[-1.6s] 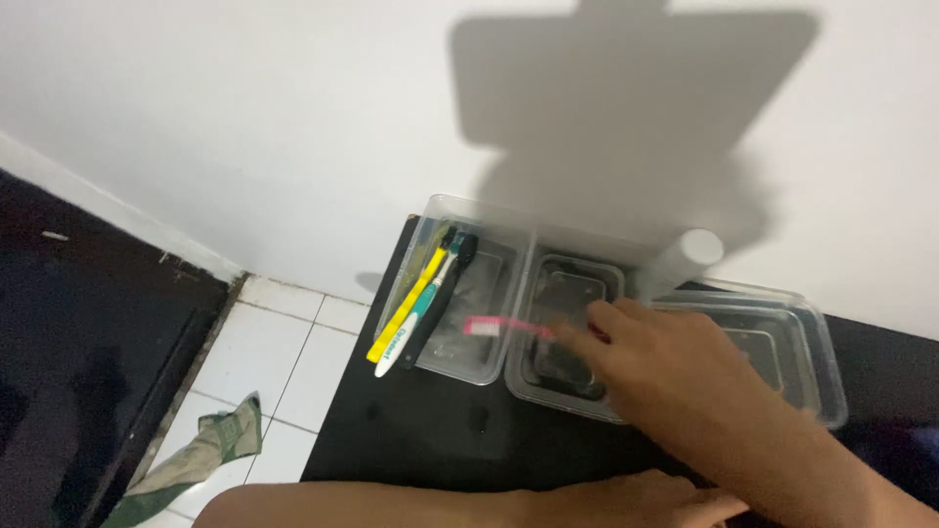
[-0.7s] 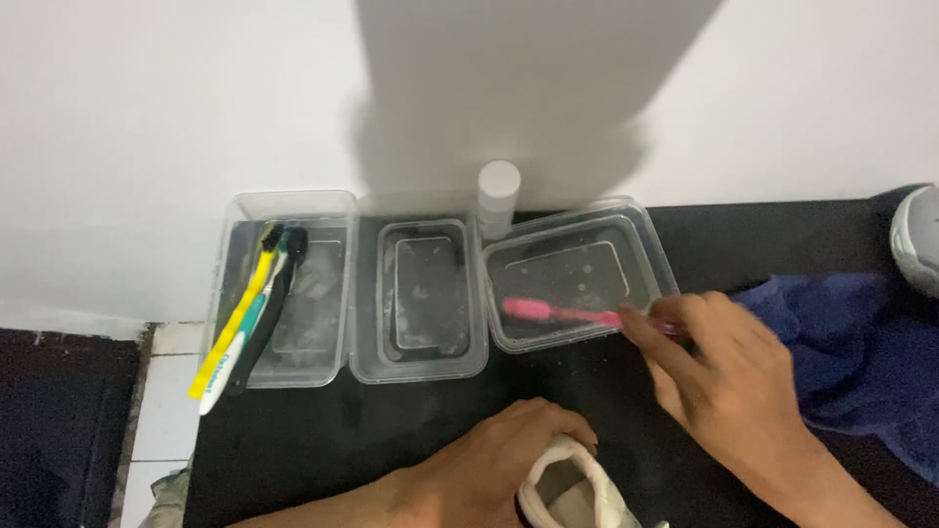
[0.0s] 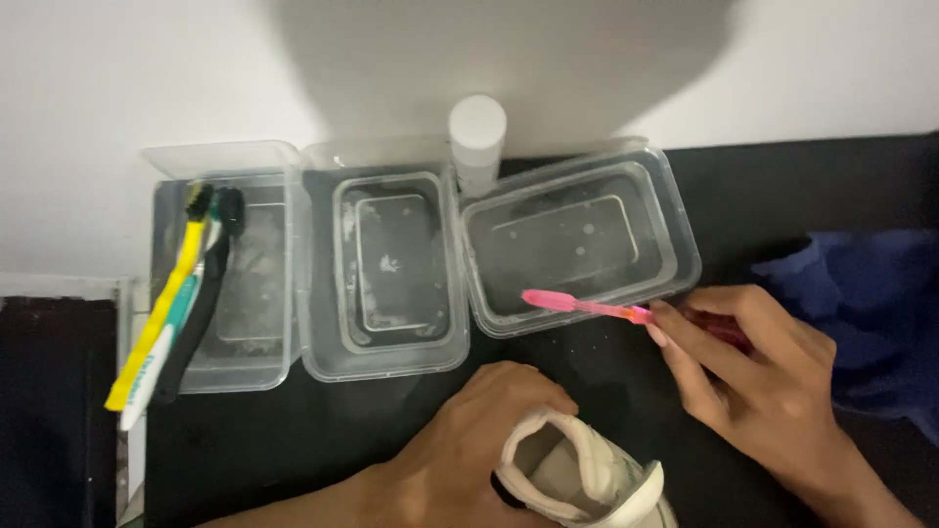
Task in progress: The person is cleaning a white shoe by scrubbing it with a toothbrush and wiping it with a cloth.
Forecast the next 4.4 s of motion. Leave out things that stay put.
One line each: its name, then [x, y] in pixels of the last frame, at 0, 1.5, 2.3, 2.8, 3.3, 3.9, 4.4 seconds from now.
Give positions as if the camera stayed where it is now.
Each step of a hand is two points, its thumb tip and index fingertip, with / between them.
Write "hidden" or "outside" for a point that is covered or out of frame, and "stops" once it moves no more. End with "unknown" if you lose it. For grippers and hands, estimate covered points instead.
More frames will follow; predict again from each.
pink toothbrush: [631, 314] [662, 309] [675, 302] [682, 451] [667, 457] [659, 467] [699, 448]
small white shoe: [587, 481] [587, 453] [628, 448] [614, 445] [607, 441] [612, 426] [615, 417]
left hand: [580, 524]/[571, 414] [537, 509]/[542, 521] [581, 518]/[593, 496] [560, 511]/[569, 493] [557, 510]/[542, 511] unknown
right hand: [660, 322]/[651, 312] [694, 315]/[680, 310] [710, 308]/[697, 296] [657, 450]/[673, 420] [671, 417]/[662, 422] [701, 412]/[678, 442] [732, 410]/[725, 417]

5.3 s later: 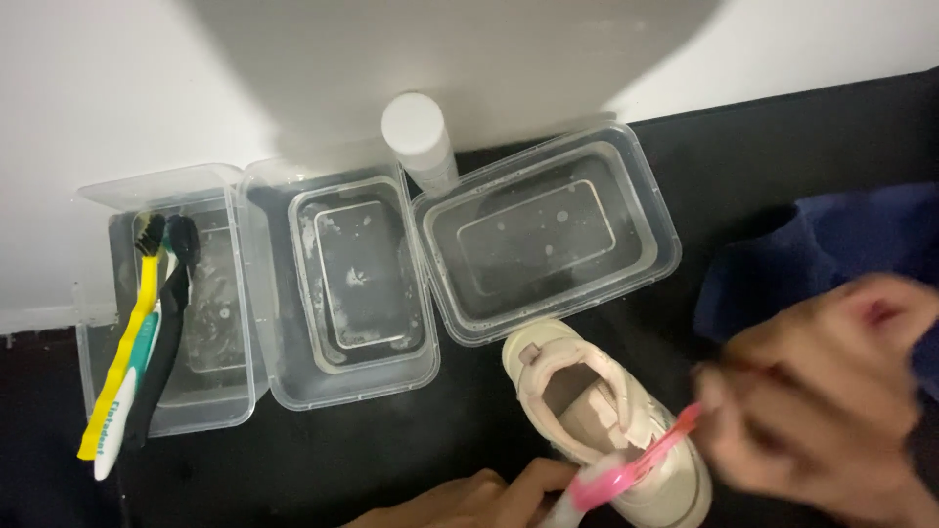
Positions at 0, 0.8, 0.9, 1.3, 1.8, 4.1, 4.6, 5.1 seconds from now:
pink toothbrush: [687, 419] [679, 422] [682, 424] [653, 453] [706, 415] hidden [701, 492] [698, 458]
small white shoe: [606, 422] [610, 424] [611, 424] [604, 423] [610, 424] [612, 492] [590, 488] [592, 485]
left hand: outside/[588, 489] outside/[588, 491] outside/[594, 484] outside/[590, 482] outside/[599, 479] outside outside/[527, 518] outside/[539, 507]
right hand: [702, 362]/[732, 421] [699, 359]/[732, 423] [690, 367]/[727, 424] [674, 383]/[720, 450] [722, 360]/[755, 420] unknown

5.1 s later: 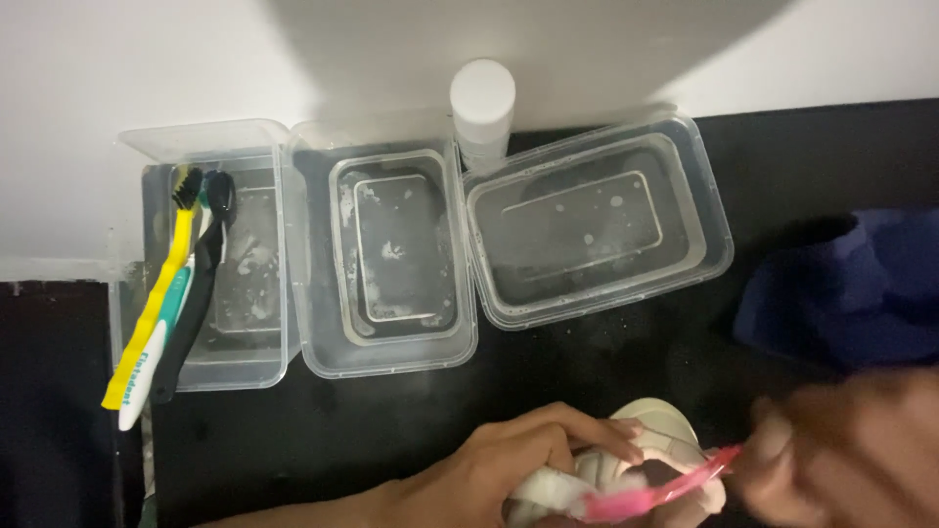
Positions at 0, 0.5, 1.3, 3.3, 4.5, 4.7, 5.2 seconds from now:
pink toothbrush: [719, 462] [681, 474] [672, 471] [700, 447] [691, 462] [699, 471] [695, 471]
small white shoe: [638, 477] [636, 480] [641, 481] [655, 499] [619, 507] stops
left hand: outside/[578, 495] outside/[577, 507] [582, 517]/[561, 510] outside/[565, 512] [589, 456]/[608, 487] [586, 454]/[614, 476] [576, 447]/[594, 466]
right hand: [741, 440]/[770, 453] [744, 431]/[712, 419] [717, 448]/[700, 421] [722, 442]/[744, 414] [696, 489]/[698, 434] [697, 498]/[700, 444] [727, 467]/[706, 424]

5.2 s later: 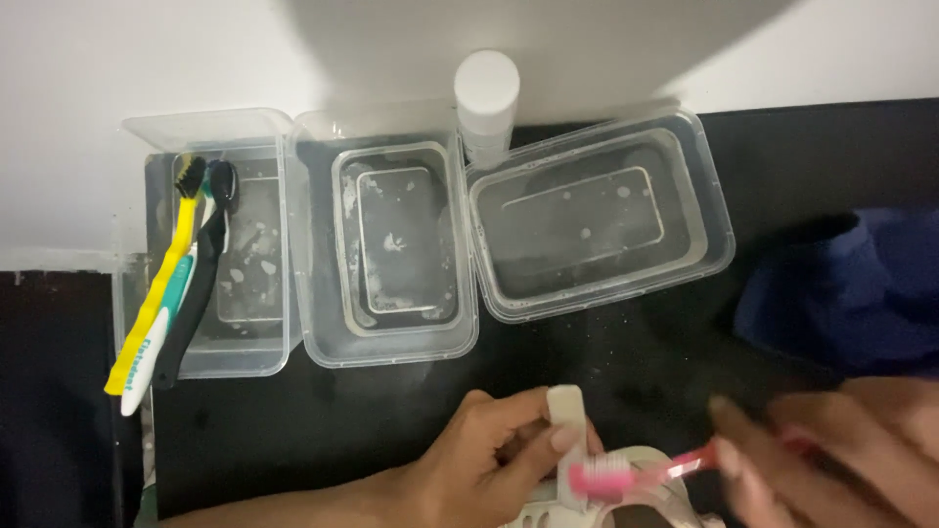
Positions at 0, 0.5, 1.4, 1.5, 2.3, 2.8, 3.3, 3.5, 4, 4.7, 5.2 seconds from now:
pink toothbrush: [695, 461] [673, 501] [641, 473] [651, 462] [669, 493] [704, 465] [694, 470] [679, 487] [676, 476] [683, 423] [675, 429]
left hand: [577, 436]/[595, 455] [573, 444]/[593, 457] [583, 448]/[599, 460] [581, 447]/[595, 455] [544, 489]/[562, 482] [541, 481]/[566, 482] [539, 457]/[571, 456] [547, 462]/[575, 450] [549, 444]/[579, 448] [560, 440]/[579, 449] [567, 439]/[590, 457]
right hand: [727, 456]/[707, 414] [729, 473]/[698, 433] [669, 402]/[707, 458] [663, 403]/[706, 456] [720, 505]/[699, 447] [741, 455]/[738, 427] [722, 447]/[722, 432] [724, 477]/[708, 439] [703, 396]/[723, 448] [694, 370]/[734, 430] [695, 370]/[732, 441]

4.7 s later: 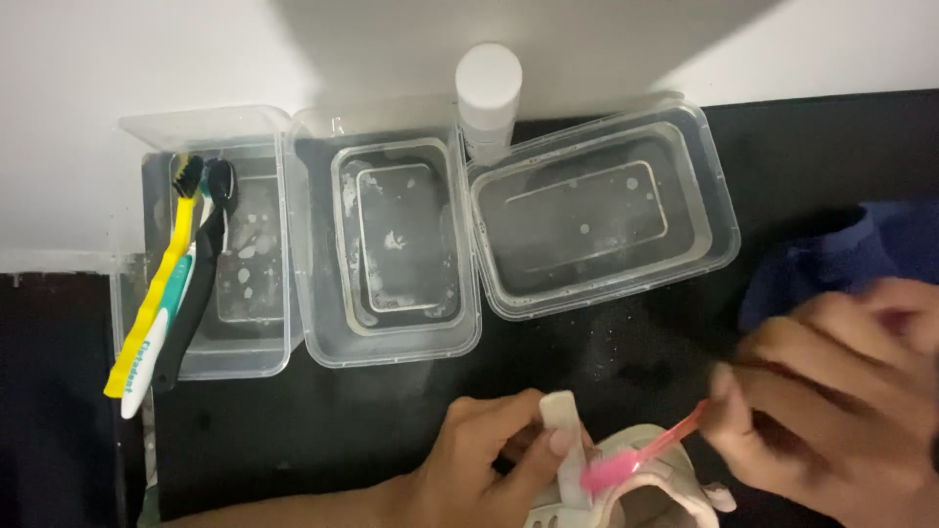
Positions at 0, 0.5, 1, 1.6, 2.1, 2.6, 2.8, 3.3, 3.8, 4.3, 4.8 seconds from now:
pink toothbrush: [693, 419] [685, 426] [690, 430] [695, 448] [715, 477] [696, 441] [692, 417] [685, 426] [688, 428] [668, 456] [687, 454]
left hand: [568, 437]/[586, 446] [574, 436]/[597, 453] [582, 437]/[603, 439] [576, 441]/[602, 434] [579, 442]/[608, 402] [578, 431]/[606, 414] [582, 433]/[602, 433] [595, 471]/[589, 458] [591, 451]/[589, 450] [586, 446]/[566, 467] [589, 449]/[577, 468]
right hand: [704, 365]/[744, 426] [705, 365]/[743, 437] [709, 361]/[736, 424] [706, 365]/[746, 449] [729, 389]/[747, 440] [723, 350]/[757, 422] [709, 383]/[726, 383] [664, 448]/[661, 394] [695, 454]/[699, 392] [666, 470]/[677, 403] [683, 466]/[692, 386]

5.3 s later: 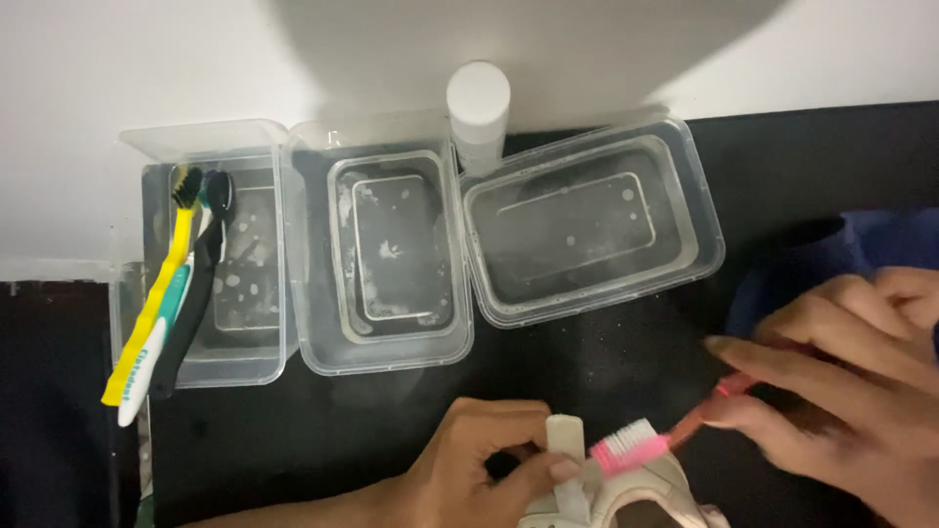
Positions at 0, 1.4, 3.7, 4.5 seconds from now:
pink toothbrush: [712, 403] [660, 487] [667, 440] [639, 470]
left hand: [579, 458]/[574, 470] [586, 450]/[557, 472] [572, 434]/[544, 480] [572, 436]/[539, 483]
right hand: [694, 425]/[702, 364] [664, 439]/[671, 429] [652, 443]/[665, 412] [676, 395]/[687, 439]

